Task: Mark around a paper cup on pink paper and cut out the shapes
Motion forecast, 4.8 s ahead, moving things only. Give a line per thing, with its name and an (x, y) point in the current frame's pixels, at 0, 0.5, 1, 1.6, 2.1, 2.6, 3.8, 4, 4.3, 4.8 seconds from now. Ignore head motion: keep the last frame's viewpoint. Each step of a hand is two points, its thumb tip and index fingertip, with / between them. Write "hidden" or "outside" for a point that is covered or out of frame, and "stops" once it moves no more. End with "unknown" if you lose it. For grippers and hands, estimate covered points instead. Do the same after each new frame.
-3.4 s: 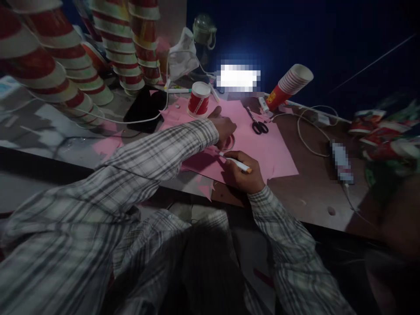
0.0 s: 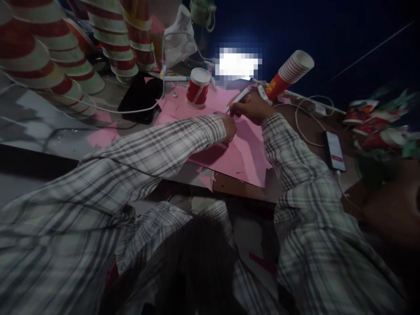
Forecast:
white marker pen: (239, 98) (242, 101) (259, 133) (257, 123) (244, 129) (246, 136) (267, 98) (260, 99) (250, 109) (244, 113)
yellow marker cap: hidden hidden hidden hidden hidden hidden (210, 102) (211, 104) (218, 110) (223, 114)
paper cup rim ring: hidden hidden hidden (190, 124) (180, 121) stops
right hand: (229, 107)/(227, 108) (232, 108)/(232, 110) (256, 131)/(256, 131) (249, 122)/(250, 113) (234, 138)/(237, 123) (237, 145)/(238, 128) (261, 101)/(257, 91) (267, 91)/(251, 94) (257, 99)/(242, 106) (238, 104)/(228, 112)

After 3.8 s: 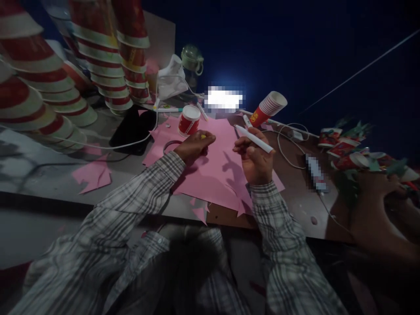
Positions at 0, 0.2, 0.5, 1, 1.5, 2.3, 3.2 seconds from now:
white marker pen: (255, 139) (248, 138) (240, 146) (235, 149) (240, 134) (219, 128) (219, 128)
yellow marker cap: (203, 136) (204, 137) (211, 143) (215, 146) (231, 128) (215, 118) (215, 118)
black-handled scissors: (243, 142) (243, 142) (243, 142) (243, 142) (242, 142) (240, 142) (256, 147)
left hand: (213, 138)/(213, 138) (206, 142)/(212, 138) (208, 145)/(217, 142) (212, 150)/(219, 148) (206, 150)/(207, 148) (210, 159)/(205, 151) (208, 158)/(205, 151)
right hand: (250, 143)/(245, 131) (254, 134)/(240, 132) (246, 138)/(232, 142) (229, 142)/(220, 145) (246, 131)/(237, 129) (240, 146)/(244, 142) (253, 145)/(250, 144)

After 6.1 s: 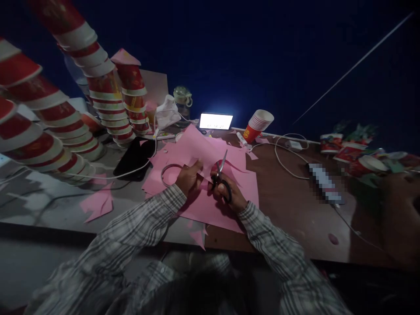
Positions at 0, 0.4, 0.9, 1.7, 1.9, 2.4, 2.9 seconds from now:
pink paper sheet: (204, 152) (207, 158) (208, 158) stops
left hand: (204, 154)/(199, 169) (207, 161)/(201, 175) (207, 166)/(199, 177) (183, 140)/(186, 147) (193, 151)/(191, 153) (191, 150)/(188, 154) (193, 152)/(192, 154)
right hand: (218, 184)/(210, 177) (219, 182)/(212, 181) (216, 181)/(212, 178) (218, 182)/(214, 178) (215, 184)/(213, 180) (219, 184)/(215, 182) (220, 181)/(219, 187)

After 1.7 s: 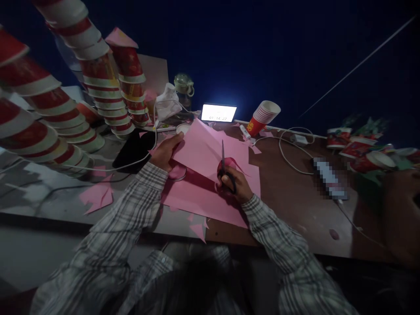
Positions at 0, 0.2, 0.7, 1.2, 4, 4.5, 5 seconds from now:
black-handled scissors: (224, 169) (221, 170) (222, 170) (222, 169) (216, 172) (214, 173) (222, 167)
left hand: (184, 131)/(186, 139) (194, 144)/(192, 146) (191, 142)/(189, 146) (193, 145)/(193, 147) (191, 149)/(193, 149) unknown
right hand: (220, 175)/(215, 172) (216, 178)/(215, 173) (221, 178)/(216, 176) (221, 175)/(221, 181) (212, 182)/(210, 179) (210, 185)/(209, 182) (216, 176)/(214, 173)

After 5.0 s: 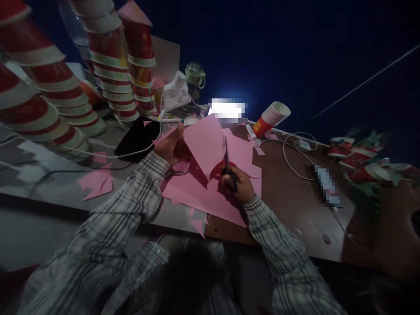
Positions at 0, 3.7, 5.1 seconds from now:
pink paper sheet: (217, 147) (238, 158) (238, 158)
left hand: (191, 120)/(200, 132) (212, 147)/(207, 150) unknown
right hand: (221, 173)/(218, 169) (227, 165)/(214, 180) (218, 167)/(215, 171)

